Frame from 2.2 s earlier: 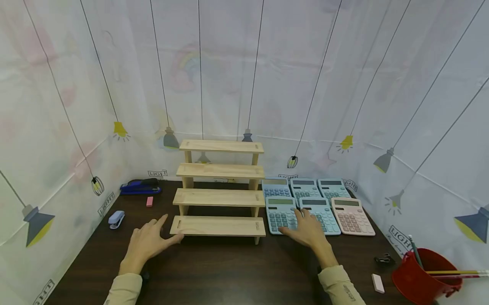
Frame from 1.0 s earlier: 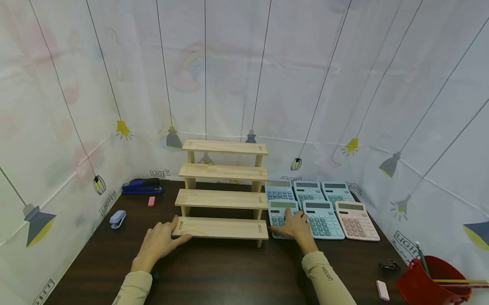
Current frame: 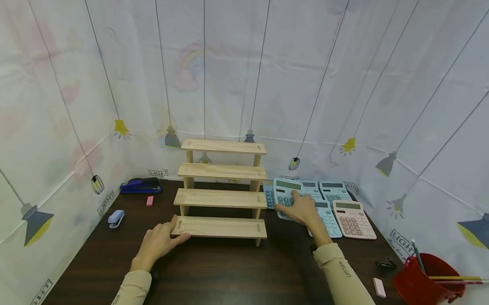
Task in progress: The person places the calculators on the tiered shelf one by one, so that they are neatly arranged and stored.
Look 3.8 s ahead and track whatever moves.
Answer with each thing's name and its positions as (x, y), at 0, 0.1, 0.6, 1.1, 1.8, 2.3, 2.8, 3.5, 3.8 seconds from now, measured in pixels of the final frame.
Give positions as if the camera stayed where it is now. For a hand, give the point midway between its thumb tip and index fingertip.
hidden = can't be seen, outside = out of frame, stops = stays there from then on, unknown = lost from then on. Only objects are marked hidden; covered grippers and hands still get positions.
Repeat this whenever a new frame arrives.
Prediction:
light blue calculator with teal keys: (289, 198) (290, 193) (279, 166) (266, 152) (256, 146) (246, 144) (230, 145) (209, 141) (205, 141)
right hand: (292, 196) (292, 191) (284, 166) (269, 152) (259, 147) (250, 146) (237, 149) (214, 146) (211, 145)

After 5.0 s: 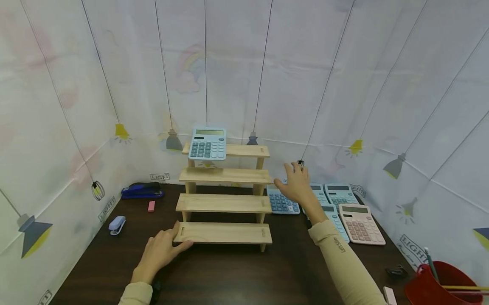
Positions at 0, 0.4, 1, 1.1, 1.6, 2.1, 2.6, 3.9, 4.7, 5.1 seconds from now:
light blue calculator with teal keys: (330, 222) (330, 222) (330, 222) (330, 222) (325, 224) (324, 225) (321, 225) (299, 167) (271, 147) (260, 147)
right hand: (287, 171) (314, 199) (328, 221) (327, 221) (326, 220) (326, 222) (323, 222) (302, 169) (276, 148) (265, 148)

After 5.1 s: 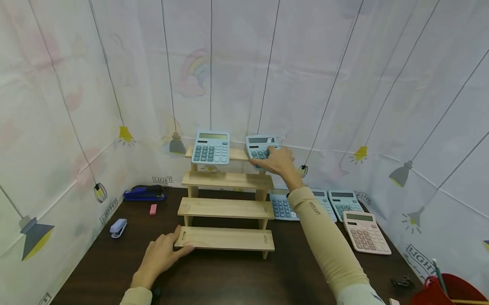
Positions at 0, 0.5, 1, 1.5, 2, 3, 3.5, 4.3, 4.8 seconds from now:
light blue calculator with teal keys: (264, 152) (253, 151) (248, 150) stops
right hand: (268, 152) (259, 153) (253, 152) (255, 149) (273, 159) (338, 214) (363, 223) (364, 227) (363, 229)

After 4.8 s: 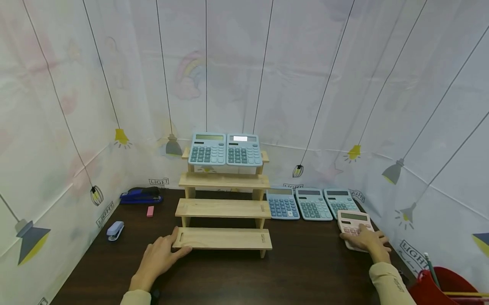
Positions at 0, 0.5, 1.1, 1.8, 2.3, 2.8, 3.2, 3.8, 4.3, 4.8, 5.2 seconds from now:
pink calculator: (358, 230) (348, 228) (315, 200) (287, 186) (276, 185) (260, 186) (252, 186) (246, 184) (240, 182) (231, 180) (222, 179)
right hand: (358, 226) (350, 223) (319, 198) (289, 186) (280, 186) (265, 188) (258, 188) (253, 183) (247, 188) (238, 188) (230, 186)

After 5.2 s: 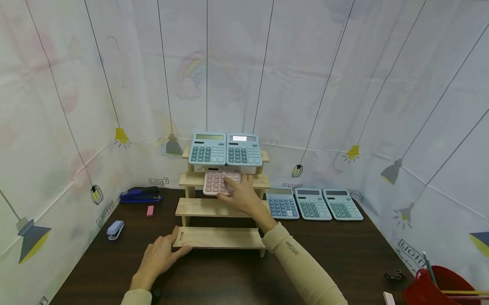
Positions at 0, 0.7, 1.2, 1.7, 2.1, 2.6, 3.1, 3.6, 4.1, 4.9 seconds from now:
pink calculator: (222, 179) (207, 176) stops
right hand: (230, 185) (215, 180) (216, 180) (245, 183) (283, 187) (295, 197) (291, 200) (288, 201) (283, 200) (283, 207)

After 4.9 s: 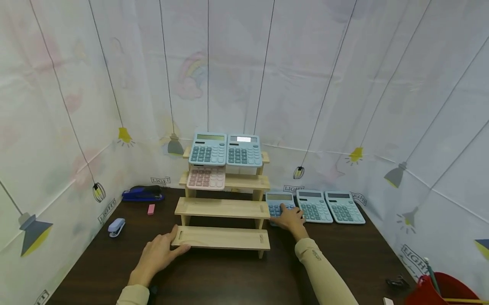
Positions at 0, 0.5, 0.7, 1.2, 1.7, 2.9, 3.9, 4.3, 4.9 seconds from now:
blue calculator with darker blue keys: (281, 208) (283, 214) (285, 214) (291, 205) (289, 195) (262, 186) (246, 182) (244, 181) (243, 177)
right hand: (284, 208) (286, 214) (289, 214) (295, 205) (292, 195) (268, 190) (251, 185) (249, 186) (246, 182)

